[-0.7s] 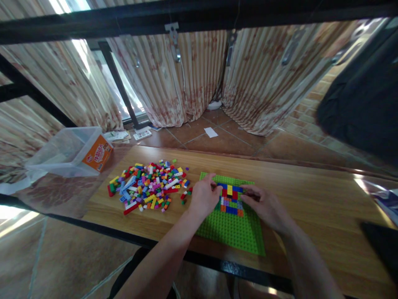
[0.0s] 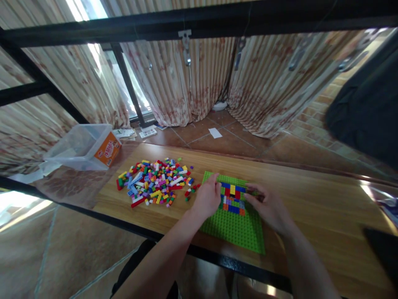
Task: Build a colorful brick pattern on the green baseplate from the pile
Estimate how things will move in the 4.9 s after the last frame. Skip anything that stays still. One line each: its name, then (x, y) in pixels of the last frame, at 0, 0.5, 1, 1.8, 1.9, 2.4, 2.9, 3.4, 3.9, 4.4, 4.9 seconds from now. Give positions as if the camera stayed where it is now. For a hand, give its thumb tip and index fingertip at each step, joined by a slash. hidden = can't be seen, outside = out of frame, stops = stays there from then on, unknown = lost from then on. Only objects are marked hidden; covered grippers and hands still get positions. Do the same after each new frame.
long white brick: (178, 180) (178, 180) (178, 180) (178, 180) (178, 180) (178, 180) (178, 180) (190, 186) (204, 192) (219, 198) (226, 199)
left hand: (218, 185)/(221, 176) (221, 193)/(226, 181) (223, 195)/(227, 184) (221, 195)/(225, 192) (222, 194)/(226, 194) (225, 200)/(226, 198) (223, 203)/(225, 194) (178, 181)/(181, 179) (181, 178)/(184, 178) (220, 202)/(221, 199) (227, 202)/(226, 200)
right hand: (245, 194)/(243, 186) (247, 188)/(244, 183) (247, 191)/(244, 183) (247, 196)/(245, 184) (247, 197)/(245, 184) (247, 196)/(244, 184) (246, 196)/(245, 185) (245, 193)/(244, 185) (246, 190)/(243, 184) (250, 186)/(247, 181) (231, 202)/(226, 200)

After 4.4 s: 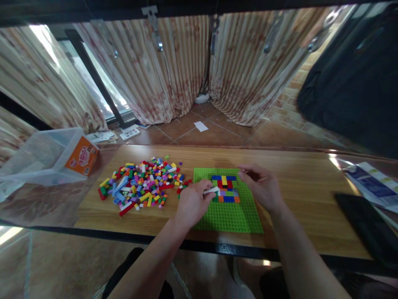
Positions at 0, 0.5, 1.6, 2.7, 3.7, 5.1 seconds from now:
long white brick: (211, 190) (218, 190) (220, 188) (221, 189) (221, 188) hidden
left hand: (213, 194)/(213, 190) (219, 192)/(219, 190) (211, 191)/(214, 187) (212, 185)/(213, 182) (213, 186)/(213, 183) (233, 208)/(229, 188)
right hand: (239, 174)/(236, 169) (223, 191)/(218, 190) (228, 189)/(228, 189) (229, 182)/(232, 173) (225, 184)/(226, 176) (237, 173)/(234, 172)

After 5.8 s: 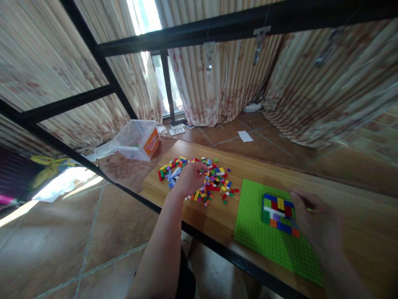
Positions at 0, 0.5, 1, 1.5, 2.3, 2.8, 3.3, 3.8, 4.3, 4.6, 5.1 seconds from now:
small magenta brick: hidden hidden (210, 177) (264, 203) (285, 212) (288, 214) (288, 214) (288, 215) (290, 218) stops
left hand: (202, 177)/(210, 174) (198, 181)/(200, 180) (208, 178)/(210, 180) (265, 203)/(264, 207) (283, 205)/(282, 214) (263, 201)/(268, 202) (264, 203)/(268, 203) (264, 204)/(267, 202) (258, 195)/(263, 196) (228, 166)/(229, 164) (185, 152)/(186, 152)
right hand: (293, 195)/(288, 194) (296, 197)/(290, 196) (295, 196)/(289, 195) (289, 200)/(282, 196) (294, 214)/(287, 212) (294, 217)/(289, 217) (293, 217)/(290, 218) (291, 217)/(289, 218) (321, 204)/(318, 203) (303, 198)/(300, 197) (236, 193)/(233, 193)

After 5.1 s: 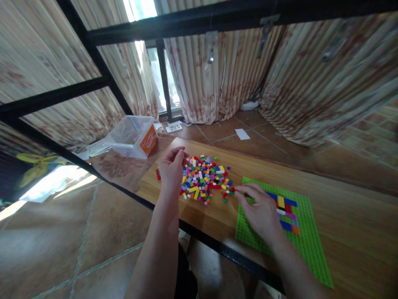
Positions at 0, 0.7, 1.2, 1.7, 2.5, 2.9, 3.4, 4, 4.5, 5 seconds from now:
long white brick: hidden hidden hidden hidden (185, 165) (280, 237) (287, 216) (290, 215) stops
left hand: (185, 150)/(185, 150) (147, 150)/(149, 148) (141, 153)/(142, 151) (138, 154)/(139, 151) (148, 152)/(150, 150) (225, 177)/(227, 178) (264, 204)/(271, 202) (278, 213)/(281, 210) (282, 212)/(284, 214) (283, 217)/(282, 214)
right hand: (237, 192)/(233, 192) (213, 193)/(210, 190) (175, 176)/(173, 176) (176, 170)/(173, 173) (187, 168)/(186, 168) (286, 242)/(283, 239) (298, 223)/(292, 219) (301, 222)/(299, 216) (303, 222)/(298, 218) (302, 222)/(294, 219)

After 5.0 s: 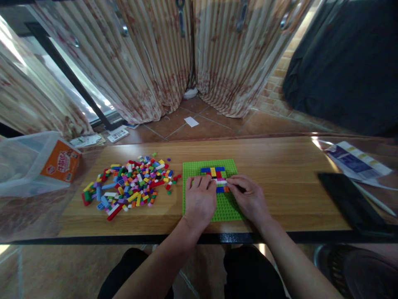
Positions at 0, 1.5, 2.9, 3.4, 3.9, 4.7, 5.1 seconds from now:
left hand: (216, 187)/(216, 184) (134, 165)/(138, 161) (170, 171)/(175, 168) (191, 175)/(197, 174) (192, 176)/(197, 175) (196, 179)/(201, 178) (199, 182)/(203, 180)
right hand: (229, 183)/(225, 184) (187, 185)/(184, 183) (232, 172)/(230, 171) (228, 179)/(226, 177) (227, 179)/(224, 178) (226, 178)/(225, 175) (226, 178)/(225, 174)

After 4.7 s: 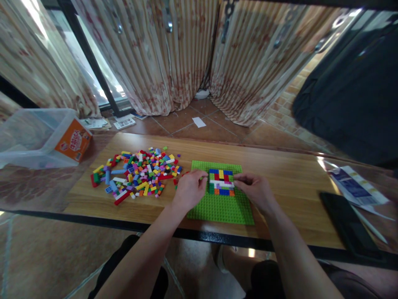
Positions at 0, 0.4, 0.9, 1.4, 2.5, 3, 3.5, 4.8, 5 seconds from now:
small magenta brick: hidden hidden hidden hidden hidden hidden hidden (194, 183) (207, 186)
left hand: (205, 179)/(209, 178) (207, 181)/(211, 180) (189, 169)/(195, 169) (157, 154)/(161, 152) (74, 152)/(78, 151) (71, 156)/(75, 152) (127, 169)/(133, 163) (193, 186)/(196, 187) (205, 188)/(208, 189)
right hand: (233, 182)/(232, 179) (233, 182)/(231, 178) (239, 171)/(238, 170) (188, 192)/(183, 193) (144, 198)/(140, 188) (128, 196)/(125, 184) (151, 187)/(151, 182) (197, 184)/(190, 182) (209, 186)/(203, 187)

